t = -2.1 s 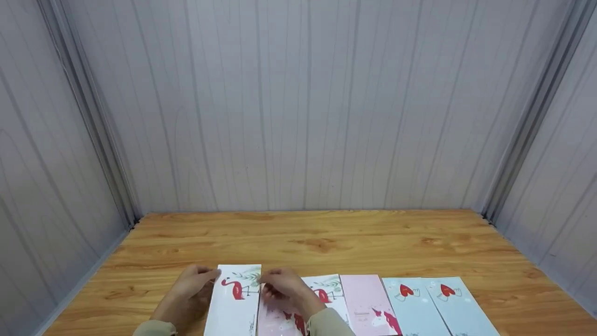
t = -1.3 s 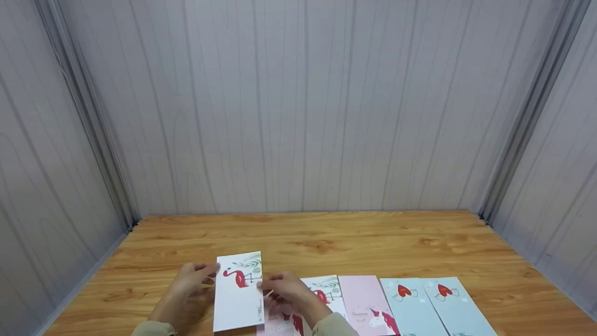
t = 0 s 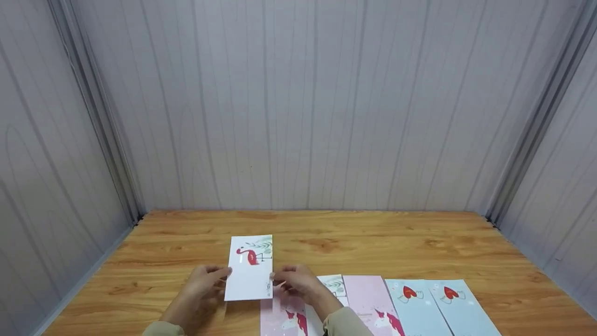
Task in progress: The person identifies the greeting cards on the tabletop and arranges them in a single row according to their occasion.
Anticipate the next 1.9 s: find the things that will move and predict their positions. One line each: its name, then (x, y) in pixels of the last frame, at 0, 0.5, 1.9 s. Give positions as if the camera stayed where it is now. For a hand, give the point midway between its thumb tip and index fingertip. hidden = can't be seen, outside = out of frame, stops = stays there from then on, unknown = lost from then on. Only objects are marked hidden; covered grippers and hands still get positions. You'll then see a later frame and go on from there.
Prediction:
white flamingo greeting card: (250, 267) (249, 253) (248, 254)
left hand: (226, 270) (226, 257) (226, 257)
right hand: (268, 275) (267, 263) (267, 257)

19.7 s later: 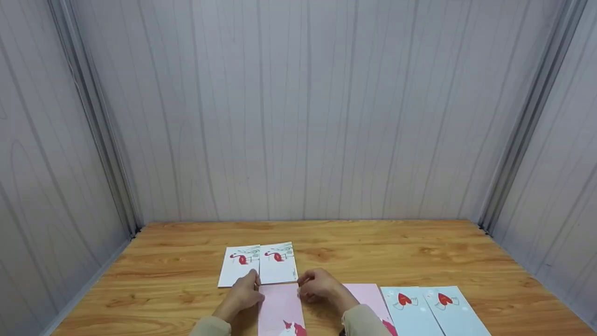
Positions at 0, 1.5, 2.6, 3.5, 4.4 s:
pink unicorn greeting card: (282, 315) (284, 292) (309, 269) (314, 261) hidden
left hand: (258, 290) (257, 264) (287, 271) (291, 266) unknown
right hand: (296, 287) (299, 285) (322, 266) (330, 271) unknown

